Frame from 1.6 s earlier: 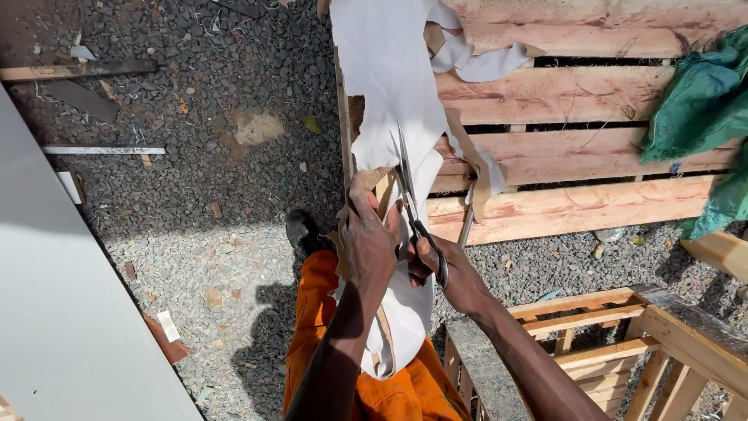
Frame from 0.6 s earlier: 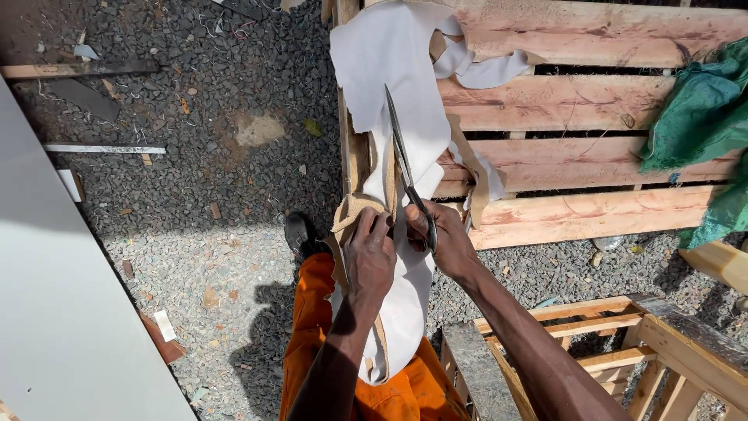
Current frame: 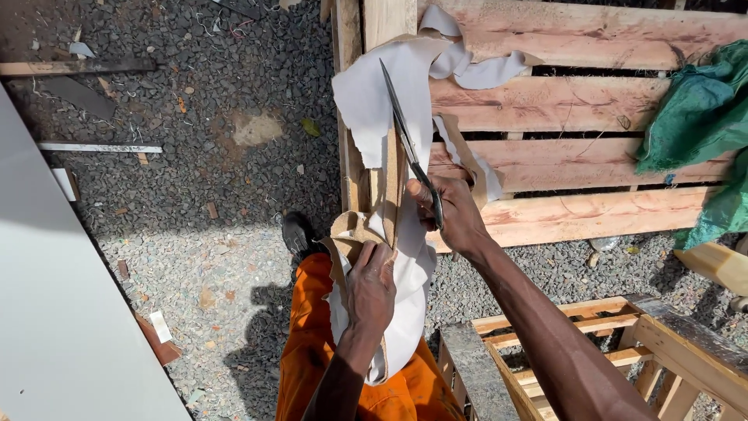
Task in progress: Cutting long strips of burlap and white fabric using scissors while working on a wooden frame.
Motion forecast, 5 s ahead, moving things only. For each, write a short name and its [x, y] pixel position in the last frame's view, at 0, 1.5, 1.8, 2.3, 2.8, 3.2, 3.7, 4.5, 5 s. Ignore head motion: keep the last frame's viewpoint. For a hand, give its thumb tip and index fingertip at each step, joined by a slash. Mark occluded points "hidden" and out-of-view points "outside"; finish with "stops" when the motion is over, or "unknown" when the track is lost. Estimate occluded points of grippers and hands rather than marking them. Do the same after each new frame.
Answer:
black-handled scissors: [413, 158] [509, 170] [456, 272] [448, 256] [452, 290] [484, 312] [483, 397] outside outside
long white fabric with burlap backing: [395, 210] [411, 242] [413, 179] [407, 153] [386, 182] [389, 225] [385, 267] [386, 321] [386, 334]
left hand: [389, 261]/[392, 261] [435, 203]/[419, 194] [441, 29]/[441, 15] [337, 67]/[328, 59] [351, 332]/[325, 336] [383, 403]/[377, 384] [391, 384]/[366, 366] outside outside/[391, 419]
right hand: [408, 180]/[421, 208] [493, 203]/[485, 232] [414, 304]/[433, 296] [411, 290]/[431, 288] [427, 327]/[438, 324] [460, 346]/[466, 343] [454, 414]/outside outside outside

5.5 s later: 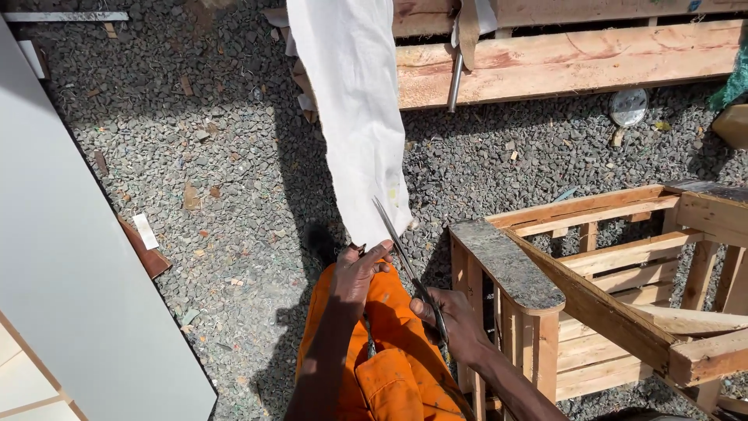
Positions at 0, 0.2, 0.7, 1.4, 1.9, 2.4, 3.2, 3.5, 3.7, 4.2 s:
black-handled scissors: [411, 271] [409, 275] [394, 250] [394, 215] [389, 179] [390, 147] [378, 89] [382, 78] [379, 70] [364, 61]
long white fabric with burlap backing: [356, 94] [352, 89] [361, 100] [357, 92] [354, 78] [363, 73] [357, 61] [358, 59] [357, 65] [360, 80]
left hand: [388, 247]/[360, 245] [380, 248]/[359, 240] [380, 247]/[364, 251] [383, 246]/[372, 254] [389, 256]/[385, 266] [393, 265]/[398, 274] [397, 280]/[403, 283] [399, 275]/[412, 251] [400, 280]/[406, 270] [402, 308]/[402, 316]
right hand: [425, 303]/[424, 312] [411, 305]/[428, 332] [404, 280]/[405, 312] [398, 230]/[404, 266] [400, 197]/[390, 229] [396, 165]/[395, 209] [379, 101]/[392, 134] [375, 95]/[374, 116] [378, 94]/[397, 136] [369, 80]/[379, 125]

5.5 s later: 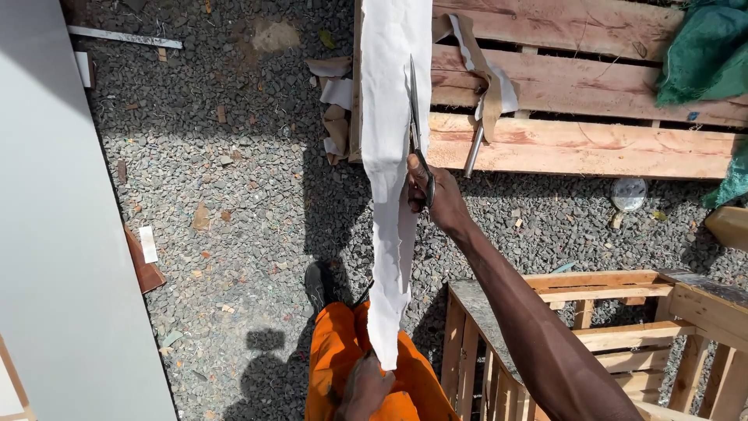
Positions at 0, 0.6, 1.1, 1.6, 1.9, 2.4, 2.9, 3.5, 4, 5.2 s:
black-handled scissors: [417, 143] [411, 151] [412, 145] [406, 136] [406, 133] [406, 145] [400, 143] [399, 146] [401, 140] [408, 120]
long white fabric with burlap backing: [389, 146] [386, 103] [390, 78] [388, 107] [392, 111] [398, 73] [398, 64] [395, 63] hidden [391, 53]
left hand: [400, 374]/[379, 353] [394, 183]/[348, 165] [391, 215]/[373, 225] [393, 256]/[385, 263] [397, 254]/[388, 252] [346, 170]/[336, 154] outside outside unknown
right hand: [409, 161]/[414, 194] [404, 162]/[405, 193] [417, 167]/[407, 193] [412, 152]/[402, 193] [405, 151]/[397, 186] [401, 160]/[396, 191] [394, 162]/[394, 194] [393, 163]/[397, 195] [394, 156]/[393, 189] [415, 126]/[399, 175]

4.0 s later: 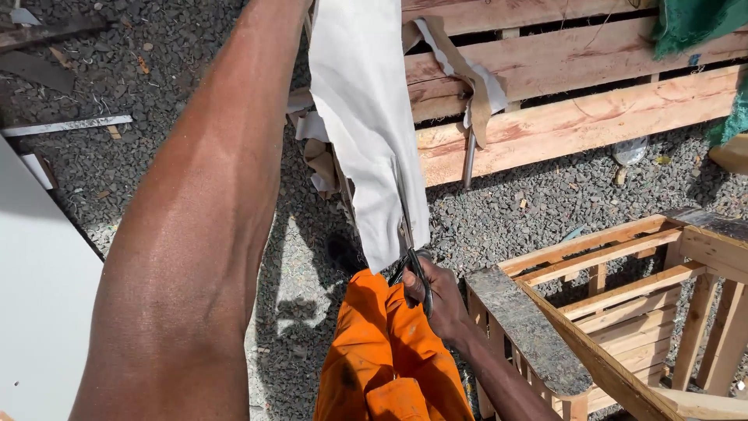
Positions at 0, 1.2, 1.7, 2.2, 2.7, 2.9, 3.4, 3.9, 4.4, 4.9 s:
black-handled scissors: [408, 243] [415, 250] [424, 239] [423, 233] [423, 220] [418, 219] [421, 189] [428, 190] [411, 209] [402, 184]
long white fabric with burlap backing: hidden [371, 127] [371, 123] [379, 123] [379, 134] [380, 133] [393, 142] [399, 161] [396, 149] [375, 98]
right hand: [407, 275]/[410, 293] [428, 274]/[418, 305] [438, 264]/[447, 306] [443, 259]/[430, 296] [431, 247]/[443, 282] [426, 243]/[426, 275] [434, 206]/[424, 242] [420, 197]/[435, 230] [400, 219]/[421, 241] [395, 211]/[413, 235]

